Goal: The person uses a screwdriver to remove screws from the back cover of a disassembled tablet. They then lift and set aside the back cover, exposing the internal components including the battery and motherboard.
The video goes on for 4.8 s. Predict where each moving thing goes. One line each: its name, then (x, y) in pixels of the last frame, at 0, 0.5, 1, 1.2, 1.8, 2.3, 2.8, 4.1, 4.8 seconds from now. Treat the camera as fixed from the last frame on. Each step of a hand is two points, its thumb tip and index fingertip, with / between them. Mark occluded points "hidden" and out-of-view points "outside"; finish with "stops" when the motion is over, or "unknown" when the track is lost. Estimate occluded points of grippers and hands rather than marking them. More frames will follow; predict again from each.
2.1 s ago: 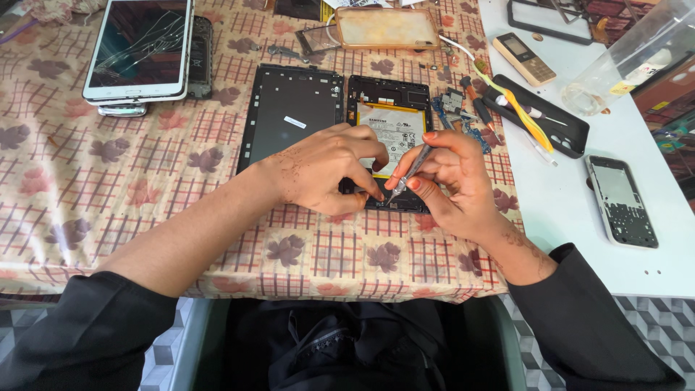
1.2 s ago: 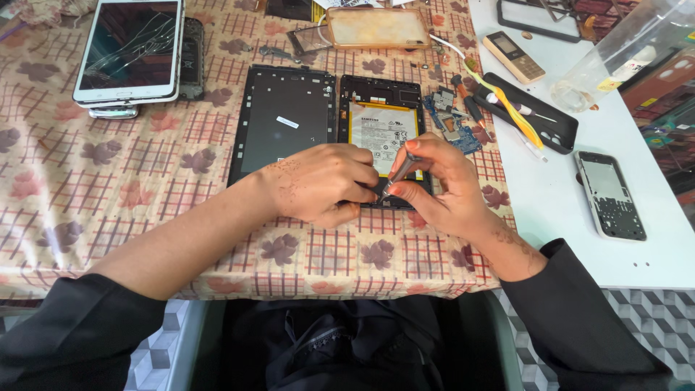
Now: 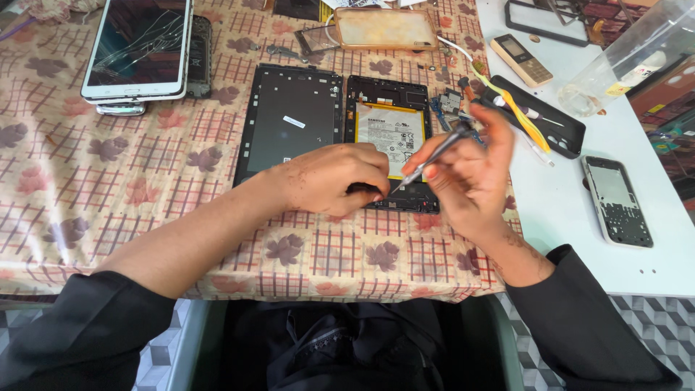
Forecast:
silver precision screwdriver: (432, 156) (462, 136) (455, 136) (452, 137) (420, 149) (420, 151) (418, 165) (409, 184) (399, 188)
left hand: (371, 200)/(376, 197) (372, 209)/(373, 205) (377, 210)/(373, 203) (372, 207)/(372, 202) (378, 201)/(363, 175) (376, 199)/(384, 199) (378, 198)/(383, 197) (371, 197)/(393, 195) (371, 199)/(384, 199)
right hand: (427, 167)/(472, 112) (448, 148)/(506, 105) (441, 151)/(498, 103) (438, 153)/(490, 103) (414, 161)/(446, 108) (413, 164)/(445, 112) (413, 179)/(447, 135) (402, 198)/(430, 167) (396, 207)/(413, 171)

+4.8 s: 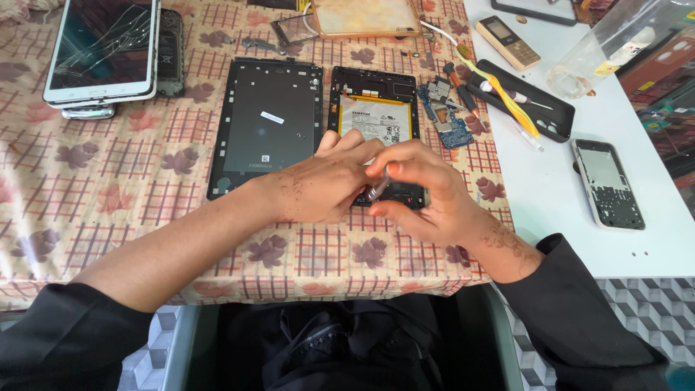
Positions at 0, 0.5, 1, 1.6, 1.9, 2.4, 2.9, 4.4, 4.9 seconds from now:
silver precision screwdriver: (381, 184) (383, 175) (398, 169) (401, 167) (396, 169) (401, 167) (398, 164) (363, 130) (366, 125)
left hand: (356, 195)/(370, 194) (357, 193)/(377, 192) (361, 188)/(370, 179) (356, 203)/(358, 198) (361, 201)/(360, 195) (300, 131)/(302, 130) (292, 128)/(294, 124) (293, 192)/(279, 66) (291, 192)/(284, 67)
right hand: (380, 203)/(393, 166) (377, 196)/(393, 160) (394, 183)/(413, 138) (399, 178)/(421, 134) (396, 182)/(414, 140) (397, 179)/(412, 135) (389, 186)/(406, 131) (341, 145)/(387, 98) (343, 145)/(386, 93)

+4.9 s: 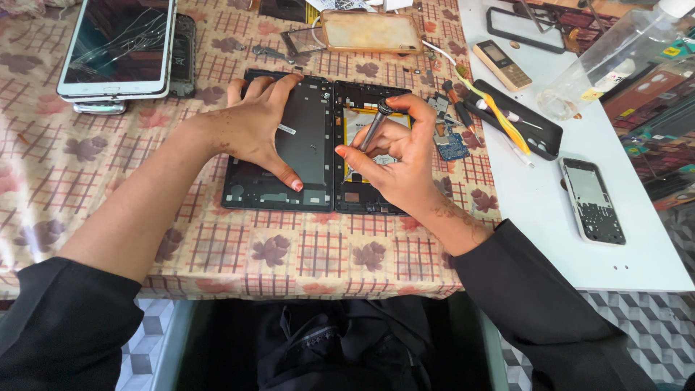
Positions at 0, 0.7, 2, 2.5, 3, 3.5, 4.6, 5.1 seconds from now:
silver precision screwdriver: (370, 134) (370, 134) (351, 139) (335, 140) (274, 299) hidden (367, 119) (363, 132)
left hand: (292, 196)/(291, 75) (293, 195)/(294, 78) (291, 199)/(314, 105) (321, 222)/(350, 152) (334, 198)/(347, 165) (333, 201)/(356, 154) (325, 157)/(325, 121) (325, 155)/(322, 120)
right hand: (346, 152)/(390, 104) (349, 150)/(391, 103) (347, 154)/(363, 103) (342, 162)/(350, 114) (320, 202)/(323, 164) (299, 360)/(298, 351) (355, 130)/(378, 67) (355, 146)/(375, 83)

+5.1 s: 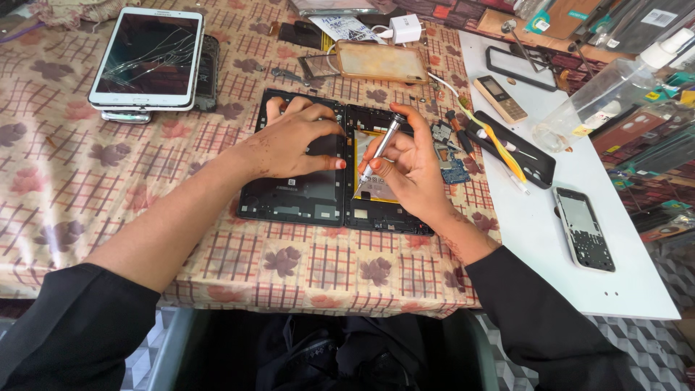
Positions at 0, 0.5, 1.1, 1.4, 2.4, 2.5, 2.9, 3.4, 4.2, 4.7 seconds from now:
silver precision screwdriver: (380, 151) (373, 162) (372, 157) (367, 164) (374, 160) (373, 162) (372, 165) (374, 160) stops
left hand: (339, 170)/(337, 138) (338, 170)/(337, 138) (327, 146)/(330, 124) (318, 132)/(321, 106) (323, 139)/(332, 110) (323, 138)/(330, 108) (322, 140)/(330, 109) (325, 143)/(330, 111) (337, 207)/(349, 189) (335, 211)/(348, 192)
right hand: (372, 164)/(392, 107) (362, 179)/(380, 124) (364, 177)/(390, 127) (360, 181)/(382, 136) (370, 175)/(383, 126) (367, 178)/(384, 126) (364, 181)/(382, 133) (368, 176)/(391, 124) (375, 169)/(388, 124) (375, 169)/(387, 125)

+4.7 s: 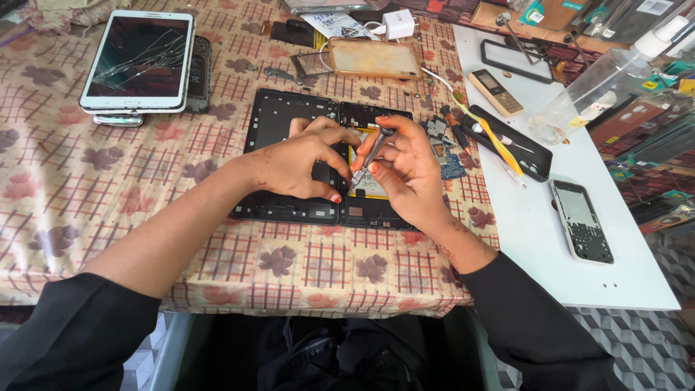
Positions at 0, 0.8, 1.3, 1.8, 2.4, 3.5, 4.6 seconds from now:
silver precision screwdriver: (370, 156) (369, 157) (357, 164) (356, 166) (358, 169) (363, 166) (364, 177)
left hand: (330, 208)/(343, 188) (331, 209)/(343, 186) (331, 211)/(337, 180) (331, 224)/(345, 184) (333, 223)/(344, 186) (335, 210)/(342, 196) (314, 170)/(315, 159)
right hand: (368, 165)/(379, 120) (366, 167)/(375, 121) (352, 178)/(361, 133) (353, 183)/(359, 140) (355, 177)/(359, 137) (361, 173)/(371, 130) (361, 184)/(364, 143)

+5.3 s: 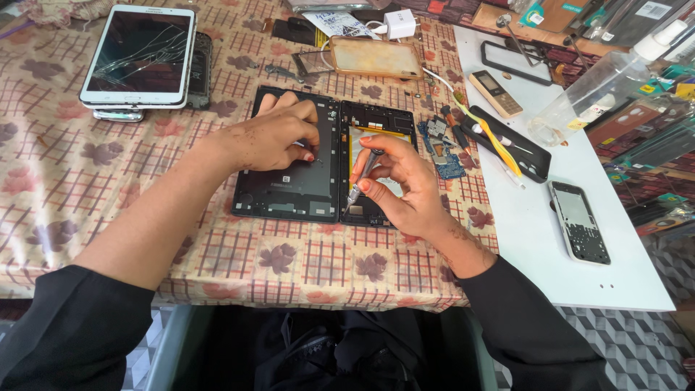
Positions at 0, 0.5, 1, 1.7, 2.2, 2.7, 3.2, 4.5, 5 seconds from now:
left hand: (307, 163)/(313, 153) (312, 169)/(311, 157) (321, 173)/(315, 144) (323, 172)/(317, 146) (322, 171)/(318, 148) (324, 172)/(318, 147) (324, 174)/(317, 150) (324, 176)/(318, 152) (332, 216)/(345, 194)
right hand: (361, 183)/(363, 144) (359, 184)/(360, 145) (362, 183)/(377, 142) (357, 184)/(375, 150) (356, 187)/(375, 151) (359, 178)/(379, 129) (362, 178)/(376, 130) (359, 181)/(379, 142) (362, 179)/(376, 139)

